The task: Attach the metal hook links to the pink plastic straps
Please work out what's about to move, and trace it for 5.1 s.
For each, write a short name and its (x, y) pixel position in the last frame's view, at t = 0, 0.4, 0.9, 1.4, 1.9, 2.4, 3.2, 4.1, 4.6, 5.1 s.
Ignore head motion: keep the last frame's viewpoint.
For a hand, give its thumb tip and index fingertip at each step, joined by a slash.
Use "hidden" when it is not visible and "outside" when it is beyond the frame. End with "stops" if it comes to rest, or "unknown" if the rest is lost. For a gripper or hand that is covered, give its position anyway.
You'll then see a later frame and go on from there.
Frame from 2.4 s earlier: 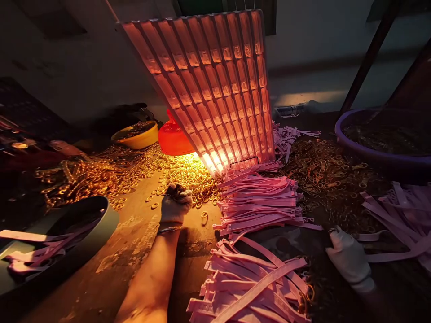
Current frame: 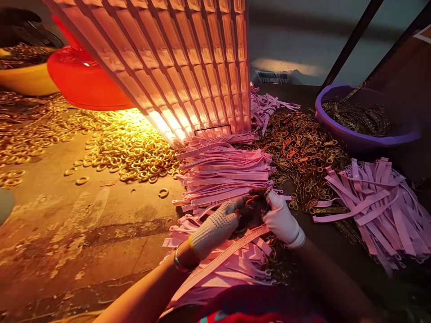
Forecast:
handful of gold rings: (246, 211) (244, 220) (242, 210) (241, 201) hidden hidden hidden hidden hidden (245, 234)
metal hook link: (261, 201) (259, 204) (265, 194) (270, 185) (264, 208) (259, 210) (254, 212) (257, 218) (266, 241) hidden
pink plastic strap: hidden hidden hidden hidden (231, 194) (217, 230) (231, 252) (235, 248) (233, 242) hidden
left hand: (252, 214)/(254, 213) (251, 211)/(248, 213) (251, 216)/(246, 222) (253, 186)/(251, 193) (234, 204)/(238, 203) (213, 190)/(218, 187) (250, 218)/(242, 226) (253, 228)/(257, 234) (204, 230)/(211, 226) (250, 213)/(263, 214)
right hand: (253, 204)/(247, 197) (251, 204)/(250, 199) (256, 227)/(256, 225) (272, 200)/(265, 190) (262, 215)/(259, 218) (253, 262)/(243, 258) (264, 220)/(257, 217) (263, 229)/(261, 229) (275, 239)/(272, 237) (302, 203)/(297, 202)

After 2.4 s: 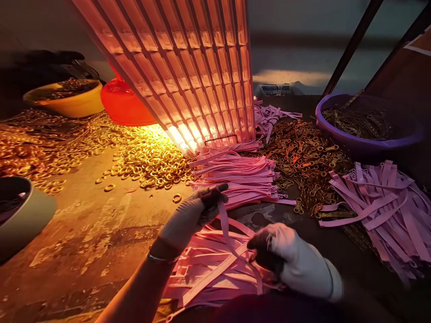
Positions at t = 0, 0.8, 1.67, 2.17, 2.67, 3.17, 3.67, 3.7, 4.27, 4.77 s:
handful of gold rings: hidden hidden hidden hidden (252, 235) (253, 239) (258, 247) (257, 247) hidden hidden
metal hook link: (265, 212) (260, 214) (264, 220) (273, 243) hidden hidden hidden hidden hidden hidden
pink plastic strap: (226, 229) (239, 251) (243, 249) (241, 243) hidden hidden hidden hidden hidden hidden
metal hook link: hidden hidden hidden hidden (304, 197) (275, 225) (264, 236) (265, 236) (280, 219) (274, 221)
left hand: (223, 193)/(227, 190) (256, 220)/(249, 227) (260, 229)/(264, 236) (215, 230)/(221, 227) (257, 214)/(269, 216) (265, 222)/(272, 226) (269, 226)/(269, 227) (268, 225)/(269, 226) (269, 231)/(271, 218) (269, 223)/(261, 233)
right hand: (259, 258)/(251, 254) (270, 222)/(264, 220) (269, 231)/(268, 232) (281, 242)/(279, 240) (307, 207)/(303, 206) (274, 234)/(269, 218) (264, 250)/(250, 228) (265, 247)/(254, 225) (277, 218)/(278, 211) (275, 225)/(270, 211)

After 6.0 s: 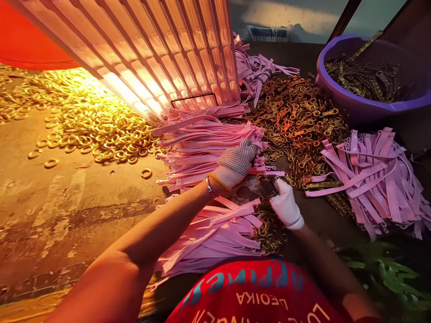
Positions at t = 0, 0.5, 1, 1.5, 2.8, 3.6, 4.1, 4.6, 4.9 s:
handful of gold rings: hidden hidden hidden hidden (218, 221) (239, 231) hidden hidden hidden
metal hook link: (271, 182) (255, 185) (248, 201) (249, 195) hidden hidden hidden hidden hidden
pink plastic strap: (212, 154) (201, 180) (193, 202) (194, 207) hidden hidden hidden hidden hidden
metal hook link: hidden hidden hidden hidden (289, 177) (248, 210) (253, 209) (258, 203) (252, 218)
left hand: (253, 156)/(257, 155) (247, 180)/(239, 192) (248, 205)/(242, 212) (249, 205)/(246, 210) (222, 198)/(243, 200) (250, 229)/(257, 198) (250, 216)/(254, 205) (246, 209)/(243, 218) (244, 223)/(239, 239)
right hand: (266, 187)/(262, 183) (262, 197)/(250, 185) (251, 207)/(243, 195) (253, 203)/(244, 186) (295, 186)/(290, 184) (240, 225)/(232, 206) (241, 218)/(242, 201) (251, 211)/(252, 193) (253, 219)/(248, 201)

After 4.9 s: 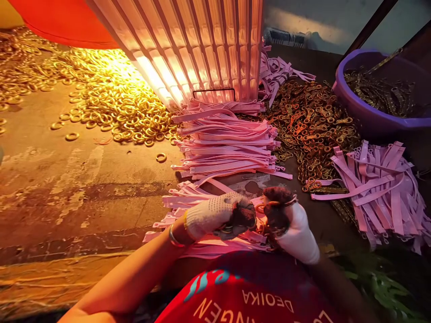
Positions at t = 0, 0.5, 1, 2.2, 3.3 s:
metal hook link: (264, 210) (260, 200) (268, 182) (268, 191) (262, 202)
left hand: (255, 214)/(249, 228) (258, 206)/(251, 213) (252, 182)/(247, 190) (258, 198)/(254, 204) (260, 202)/(252, 212)
right hand: (264, 211)/(262, 194) (262, 214)/(251, 197) (273, 202)/(260, 177) (265, 194)/(265, 185) (258, 208)/(253, 192)

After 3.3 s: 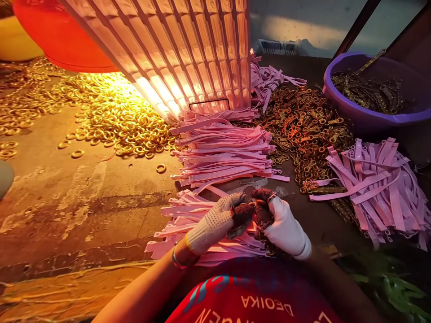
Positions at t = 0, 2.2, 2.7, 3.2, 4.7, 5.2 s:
handful of gold rings: hidden hidden hidden hidden (212, 229) (231, 222)
metal hook link: (259, 205) hidden (249, 208) (250, 202) hidden hidden
pink plastic strap: hidden (214, 165) (228, 179) (226, 176) (223, 194) (223, 194)
left hand: (257, 206)/(250, 216) (243, 190)/(247, 193) (241, 206)/(236, 220) (245, 207)/(242, 213) (229, 217)/(231, 211) (243, 204)/(254, 199)

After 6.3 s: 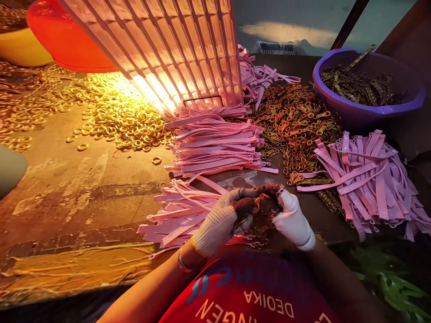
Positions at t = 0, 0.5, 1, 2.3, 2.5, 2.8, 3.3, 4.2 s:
metal hook link: (263, 201) (252, 193) (245, 197) (252, 171) (259, 170) (256, 170) (244, 180) (236, 190)
pink plastic strap: hidden hidden hidden hidden (209, 143) (209, 143) (196, 168) (193, 179)
left hand: (256, 199)/(259, 201) (244, 193)/(242, 192) (237, 199)/(233, 203) (243, 154)/(243, 160) (249, 140)/(253, 139) (250, 142)/(255, 138) (241, 179)/(235, 188) (228, 193)/(234, 197)
right hand: (260, 203)/(257, 193) (249, 204)/(243, 187) (242, 202)/(236, 186) (256, 182)/(252, 181) (262, 178)/(255, 175) (256, 174)/(250, 169) (252, 185)/(248, 186) (243, 198)/(242, 198)

